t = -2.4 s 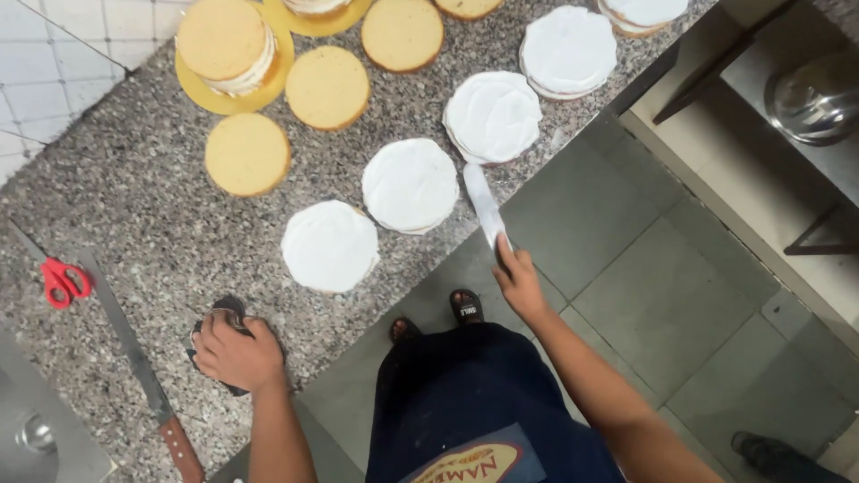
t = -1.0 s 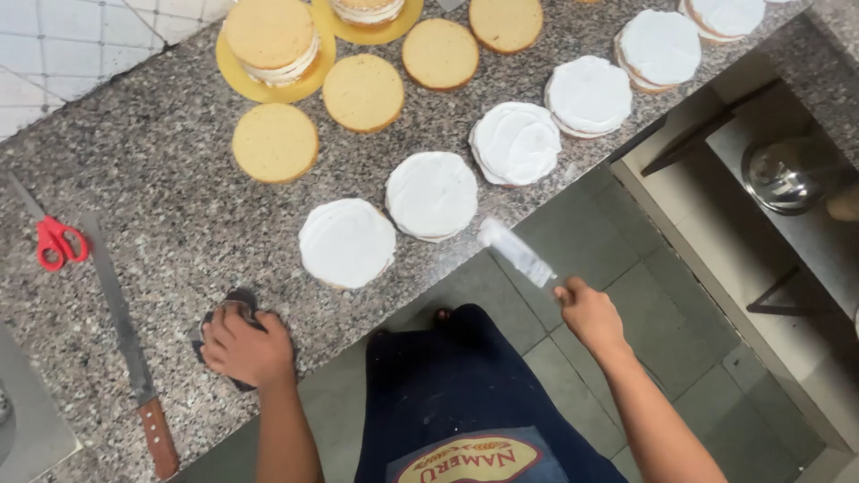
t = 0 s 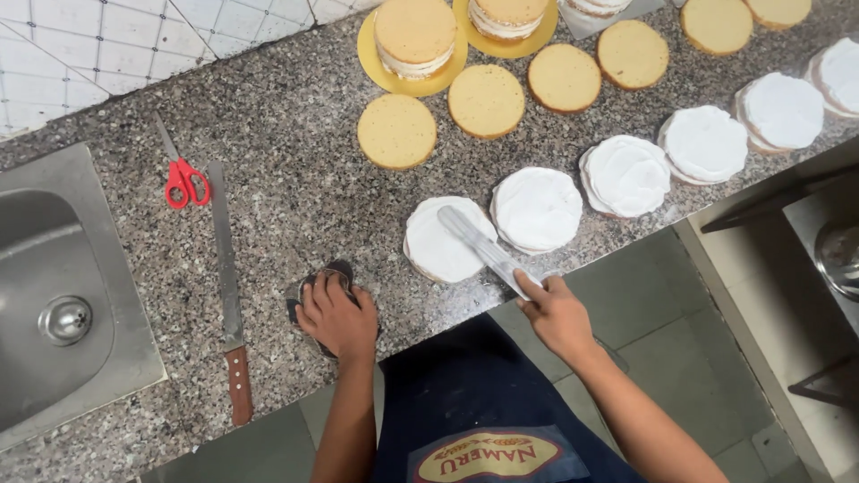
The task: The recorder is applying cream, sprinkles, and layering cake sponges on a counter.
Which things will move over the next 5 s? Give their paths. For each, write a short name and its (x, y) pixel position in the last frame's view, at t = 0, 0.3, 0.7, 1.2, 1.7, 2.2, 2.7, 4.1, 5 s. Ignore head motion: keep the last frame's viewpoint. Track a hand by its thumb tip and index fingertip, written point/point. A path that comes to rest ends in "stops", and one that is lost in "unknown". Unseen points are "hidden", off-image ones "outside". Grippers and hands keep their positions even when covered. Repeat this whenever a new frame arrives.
black-handled palette knife: (502, 263) (495, 275) (511, 281) (505, 269) (506, 271) (517, 270) (630, 211) (813, 350) (514, 286)
dark striped cloth: (330, 302) (329, 298) (330, 301) (329, 297) (327, 294) (328, 294) (306, 298) (316, 311) (324, 330)
left hand: (354, 289)/(335, 276) (354, 288)/(334, 275) (354, 288)/(335, 275) (354, 285)/(334, 271) (353, 283)/(333, 270) (348, 282)/(331, 271) (329, 292)/(312, 286) (343, 303)/(315, 288) (360, 328)/(324, 305)
right hand: (522, 305)/(521, 273) (521, 321)/(520, 290) (528, 323)/(522, 292) (528, 313)/(525, 282) (534, 313)/(531, 281) (533, 327)/(538, 290) (599, 243)/(636, 218) (796, 338)/(792, 338) (534, 329)/(548, 320)

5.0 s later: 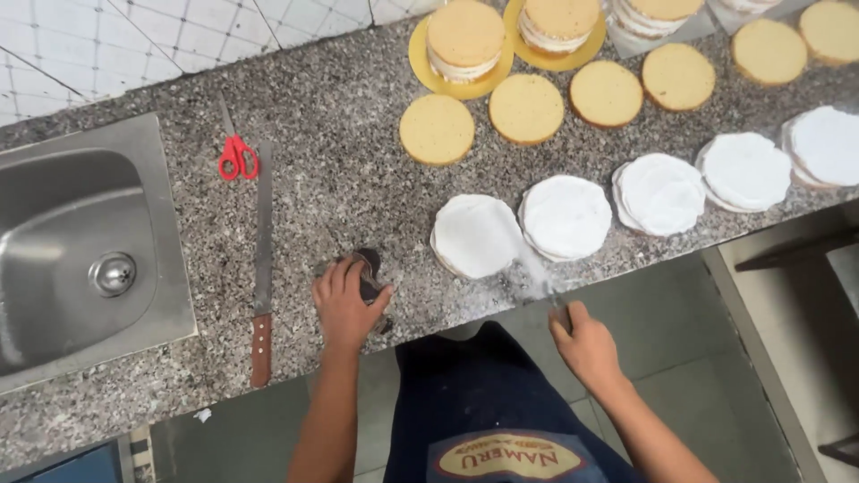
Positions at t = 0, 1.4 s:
black-handled palette knife: (537, 272) (401, 250)
dark striped cloth: (357, 284) (295, 215)
left hand: (388, 289)/(360, 262) (321, 215)/(254, 195)
right hand: (551, 315)/(566, 310) (413, 284)/(432, 250)

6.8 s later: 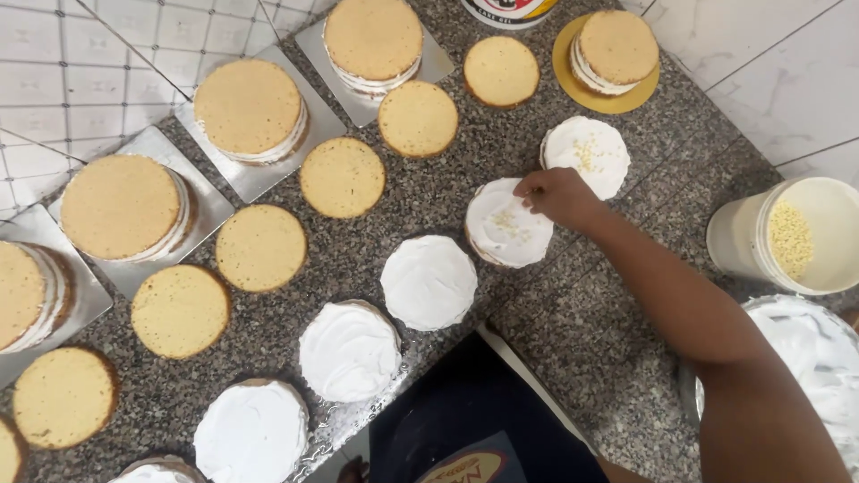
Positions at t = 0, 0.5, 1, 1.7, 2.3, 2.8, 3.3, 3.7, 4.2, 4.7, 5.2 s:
right hand: (534, 200)/(524, 194) (799, 212)/(792, 217) (767, 199)/(767, 185) (459, 249)/(454, 240) (787, 210)/(778, 203) (709, 208)/(693, 197) (362, 340)/(357, 339) (504, 254)/(490, 254) unknown

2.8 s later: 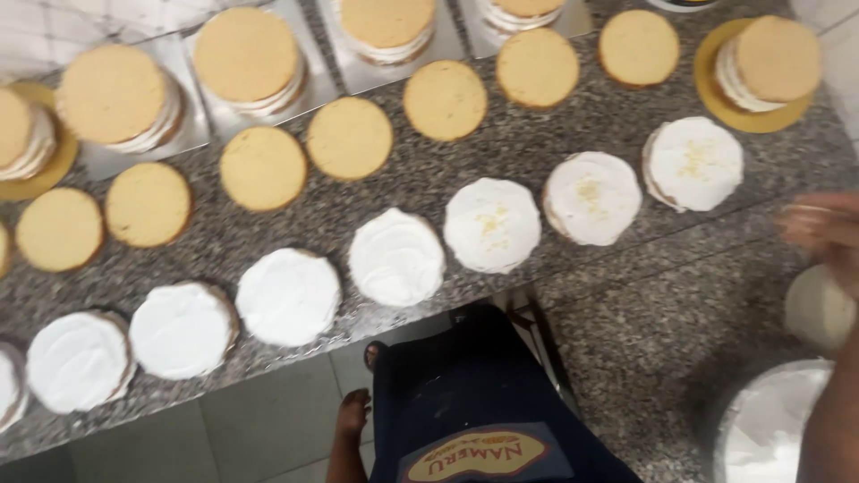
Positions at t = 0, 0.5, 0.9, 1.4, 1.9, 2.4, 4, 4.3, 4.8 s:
left hand: (362, 388)/(364, 387) (320, 440)/(325, 440) (339, 426)/(348, 424) (344, 390)/(347, 387) (339, 398)/(345, 394) (311, 459)/(320, 455) (332, 416)/(340, 413) (274, 446)/(283, 438) outside
right hand: (797, 238)/(785, 223) (405, 233)/(400, 232) (571, 193)/(557, 189) unknown

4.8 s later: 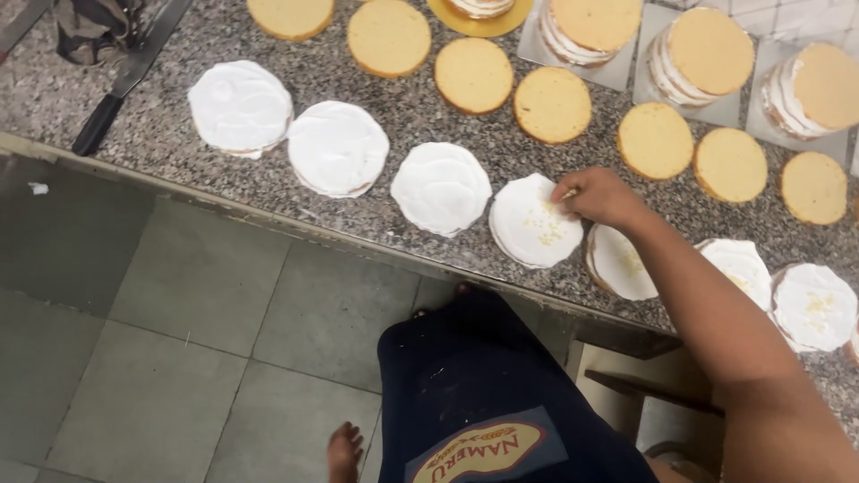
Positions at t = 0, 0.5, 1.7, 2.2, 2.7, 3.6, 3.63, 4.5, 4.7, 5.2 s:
left hand: (346, 420)/(349, 419) (350, 392)/(354, 388) (441, 325)/(433, 325) (436, 344)/(425, 345) (396, 344)/(390, 342) (308, 427)/(320, 423) (312, 421)/(323, 418) (269, 401)/(271, 393) (245, 376)/(258, 371) (156, 349)/(175, 347)
right hand: (564, 207)/(555, 200) (477, 182)/(466, 172) outside unknown

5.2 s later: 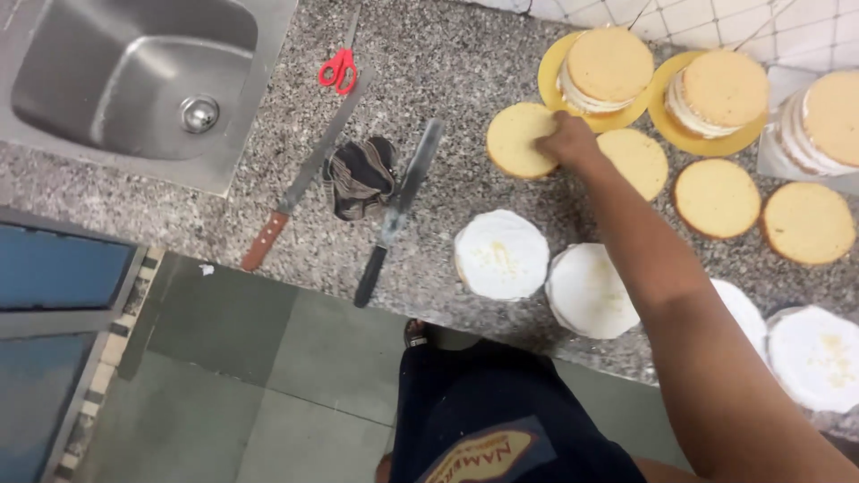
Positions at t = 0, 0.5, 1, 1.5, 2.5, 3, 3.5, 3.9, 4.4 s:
round yellow sponge layer: (523, 140) (530, 140) (533, 210) (540, 238) (538, 249) (526, 245) (529, 246) (528, 239) (528, 239)
round yellow sponge layer: (631, 165) (631, 165) (631, 165) (631, 165) (631, 165) (631, 165) (631, 165) (627, 164) (652, 167)
left hand: (371, 430)/(379, 426) (273, 376)/(277, 382) (339, 353)/(340, 354) (479, 291)/(478, 284) (563, 265)/(560, 235) (556, 262)/(558, 233) (564, 260)/(560, 225) (517, 258)/(502, 221) (456, 265)/(430, 235)
right hand: (533, 145)/(552, 126) (541, 141)/(550, 128) (561, 226)/(553, 212) (541, 279)/(534, 259) (653, 343)/(655, 334) (649, 323)/(652, 317) (668, 259)/(673, 249) (623, 165)/(663, 151) (652, 174)/(664, 157)

